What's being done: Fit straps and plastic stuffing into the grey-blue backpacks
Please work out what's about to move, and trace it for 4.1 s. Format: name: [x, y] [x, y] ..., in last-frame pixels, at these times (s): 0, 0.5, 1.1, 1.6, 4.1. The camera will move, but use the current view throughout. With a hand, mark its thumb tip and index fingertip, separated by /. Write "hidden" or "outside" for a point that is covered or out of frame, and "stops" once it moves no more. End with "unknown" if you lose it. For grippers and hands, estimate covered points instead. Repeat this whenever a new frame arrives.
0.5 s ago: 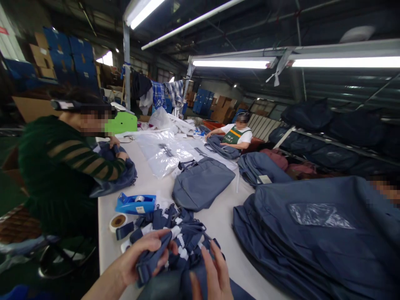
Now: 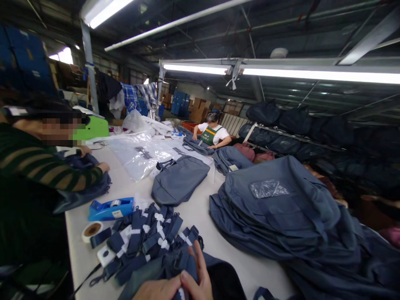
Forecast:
unzipped grey-blue backpack: [188, 275] [180, 284] [180, 286] [180, 291] hidden
folded grey-blue strap: [149, 274] outside [164, 292] outside hidden
right hand: [189, 269]/[196, 244] [180, 283]/[184, 271] outside outside/[166, 281] [172, 258]/[171, 255]

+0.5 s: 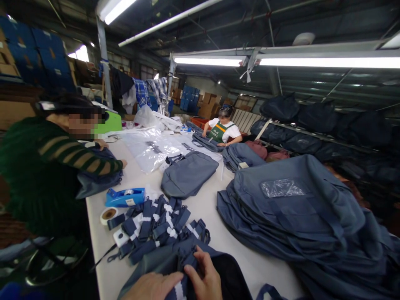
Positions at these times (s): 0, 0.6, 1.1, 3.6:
folded grey-blue strap: [177, 283] [174, 273] [166, 292] hidden
left hand: outside/[182, 280] [174, 265]/[174, 264] [165, 288]/[164, 288] [182, 263]/[181, 260]
right hand: [188, 268]/[191, 257] [178, 286]/[181, 287] [181, 284]/[175, 264] [180, 245]/[180, 243]

